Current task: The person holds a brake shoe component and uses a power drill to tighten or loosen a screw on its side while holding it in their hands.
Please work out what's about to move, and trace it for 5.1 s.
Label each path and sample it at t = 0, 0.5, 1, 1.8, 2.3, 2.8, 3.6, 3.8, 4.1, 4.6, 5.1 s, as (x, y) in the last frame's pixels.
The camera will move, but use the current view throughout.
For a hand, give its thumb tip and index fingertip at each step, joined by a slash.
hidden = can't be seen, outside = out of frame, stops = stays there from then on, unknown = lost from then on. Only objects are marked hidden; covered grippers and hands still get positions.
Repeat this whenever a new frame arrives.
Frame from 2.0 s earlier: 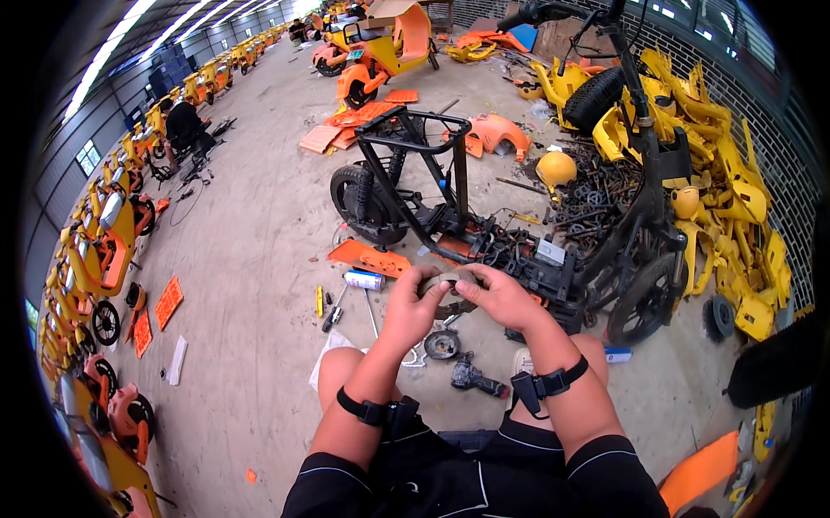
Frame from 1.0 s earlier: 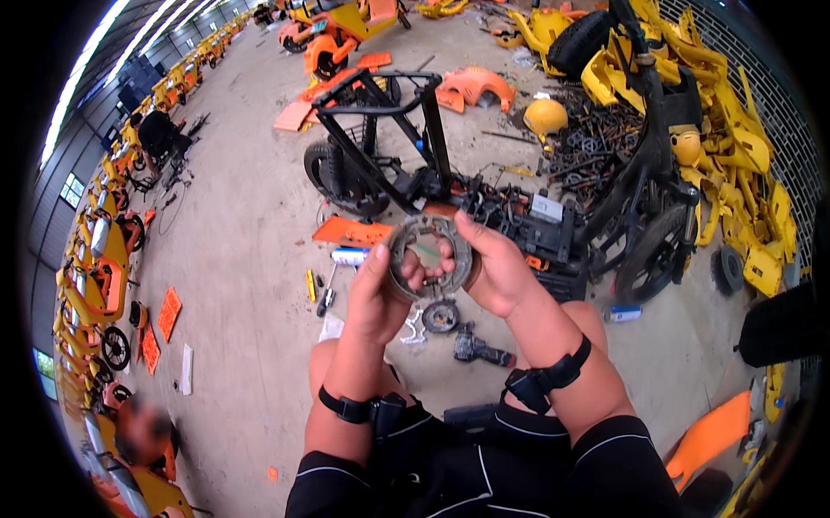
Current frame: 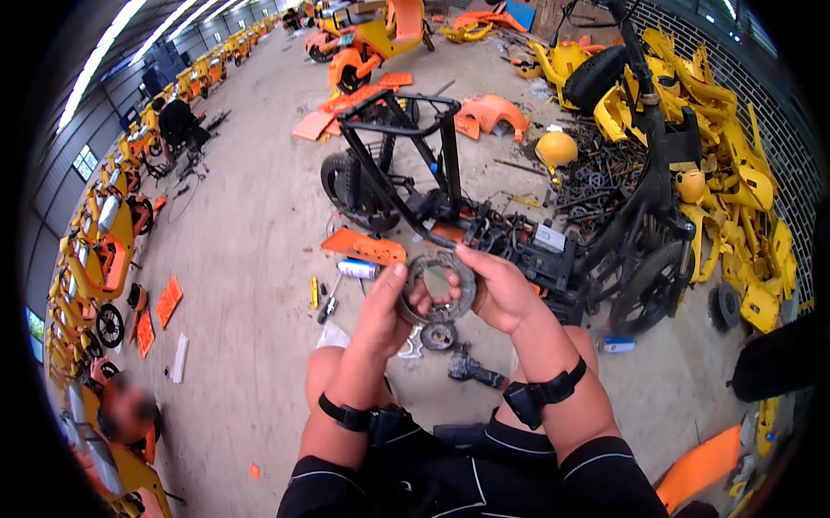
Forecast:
gray ring-shaped brake shoe assembly: (437, 286) (435, 268) (430, 264) (432, 272) (429, 273) (422, 278) stops
left hand: (395, 263)/(418, 272) (395, 243)/(416, 255) (392, 238)/(408, 252) (404, 242)/(416, 257) (405, 245)/(420, 256) (395, 247)/(416, 257) (397, 245)/(413, 260) (396, 245)/(414, 258) (395, 244)/(412, 257) stops
right hand: (463, 246)/(448, 257) (465, 233)/(448, 243) (458, 230)/(441, 240) (441, 307)/(434, 231) (438, 309)/(427, 237) (435, 311)/(423, 238) (434, 310)/(423, 238) (433, 309)/(423, 239) (433, 308)/(422, 238) (432, 308)/(425, 233) (425, 312)/(432, 225)

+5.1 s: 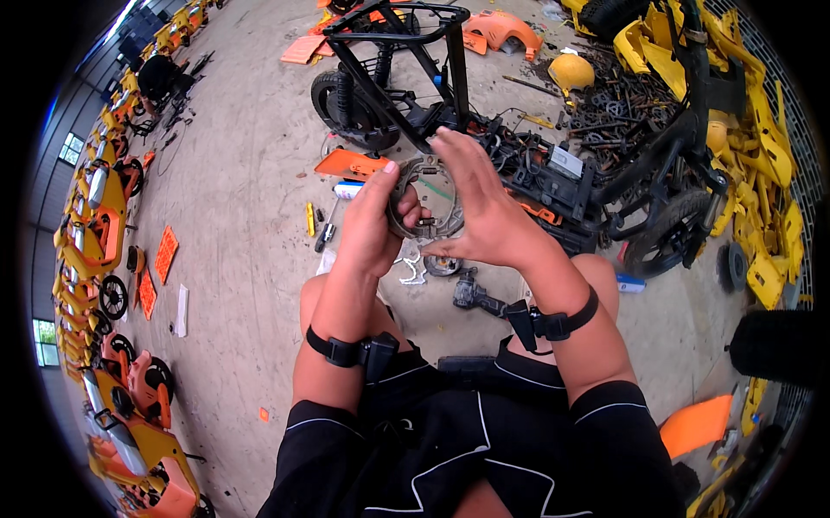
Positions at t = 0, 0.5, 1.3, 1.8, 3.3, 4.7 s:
gray ring-shaped brake shoe assembly: (427, 199) (435, 194) (445, 214) (449, 227) hidden (424, 225)
left hand: (389, 164)/(408, 180) (387, 164)/(410, 180) (427, 183)/(432, 196) (432, 193)/(435, 208) (360, 211)/(374, 216) (416, 203)/(408, 212)
right hand: (431, 245)/(440, 139) (447, 192)/(448, 151) (454, 184)/(453, 175) (464, 201)/(472, 171) unknown

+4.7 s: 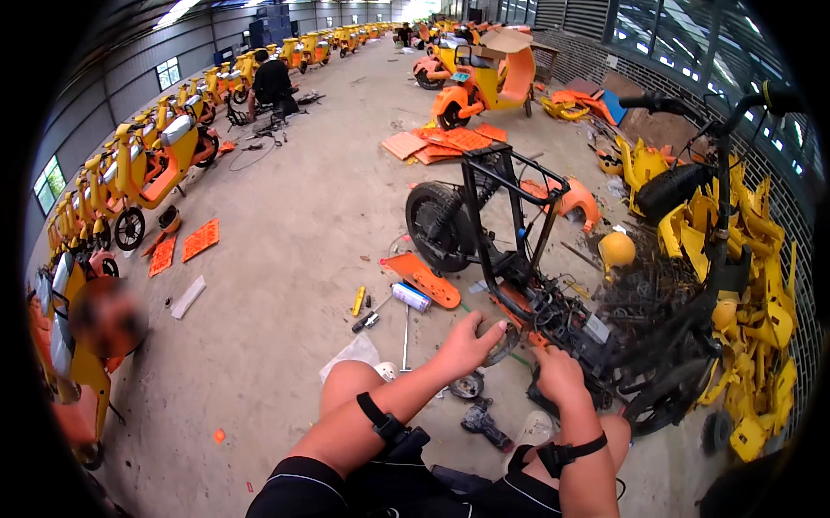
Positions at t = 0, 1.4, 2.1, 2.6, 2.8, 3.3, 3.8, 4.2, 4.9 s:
gray ring-shaped brake shoe assembly: (499, 343) (523, 328) (517, 330) (513, 333) stops
left hand: (502, 324)/(488, 330) (504, 304)/(509, 307) (525, 316)/(510, 315) (517, 319)/(505, 315) (515, 320)/(504, 317) (514, 322)/(508, 319) stops
right hand: (541, 365)/(537, 352) (553, 310)/(538, 313) (540, 310)/(527, 322) (525, 319)/(520, 318) (527, 320)/(519, 320) (529, 322)/(524, 324) stops

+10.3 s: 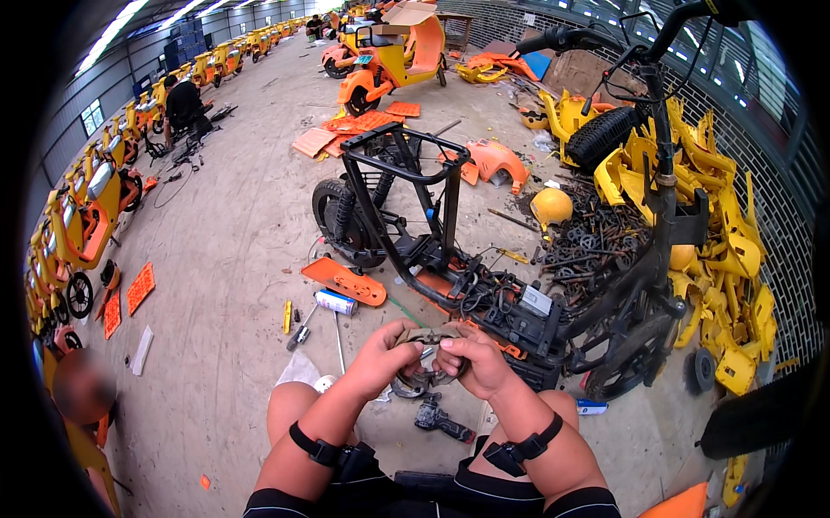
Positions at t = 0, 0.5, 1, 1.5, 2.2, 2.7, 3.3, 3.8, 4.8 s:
gray ring-shaped brake shoe assembly: (432, 356) (428, 360) (424, 350) (418, 348) (416, 349) (415, 347) (418, 356) (423, 362) (439, 361)
left hand: (419, 344)/(424, 337) (420, 347)/(428, 343) (417, 342)/(419, 335) (413, 338)/(411, 332) (419, 331)/(408, 331) (420, 328)/(406, 328) (423, 334)/(409, 336) (430, 373)/(405, 318) (437, 390)/(448, 329)
right hand: (447, 340)/(436, 335) (445, 348)/(432, 333) (441, 341)/(431, 329) (433, 339)/(426, 331) (427, 339)/(420, 334) (429, 339)/(424, 336) (432, 342)/(427, 346) (439, 340)/(438, 347) (445, 335)/(442, 341)

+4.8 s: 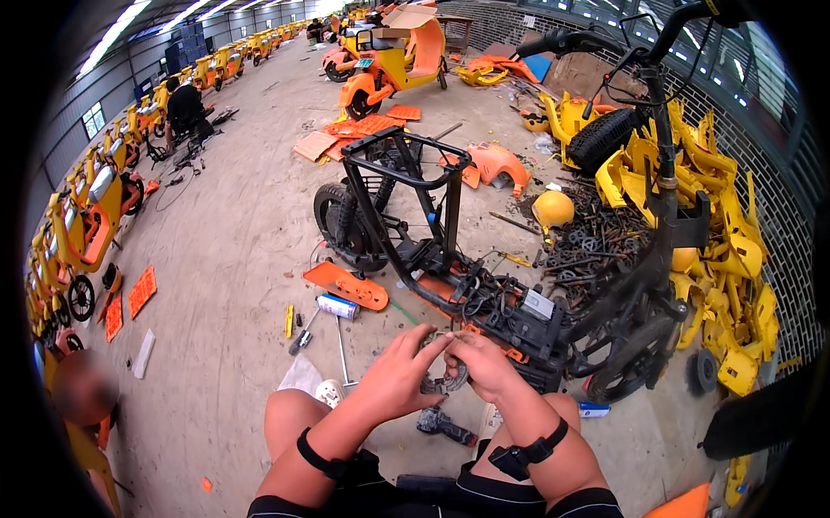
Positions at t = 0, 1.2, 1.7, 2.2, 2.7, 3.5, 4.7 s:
gray ring-shaped brake shoe assembly: (441, 365) (413, 337) (419, 344) (426, 349) (431, 355) (437, 359) (432, 351)
left hand: (439, 394)/(449, 333) (438, 373)/(370, 311) (440, 380)/(378, 307) (436, 377)/(406, 317) (435, 382)/(421, 319) (444, 396)/(420, 318) (442, 380)/(430, 316)
right hand: (447, 339)/(444, 345) (437, 366)/(424, 347) (427, 381)/(428, 352) (454, 356)/(444, 336) (454, 352)/(444, 338) (452, 357)/(441, 340) (431, 351)/(438, 326)

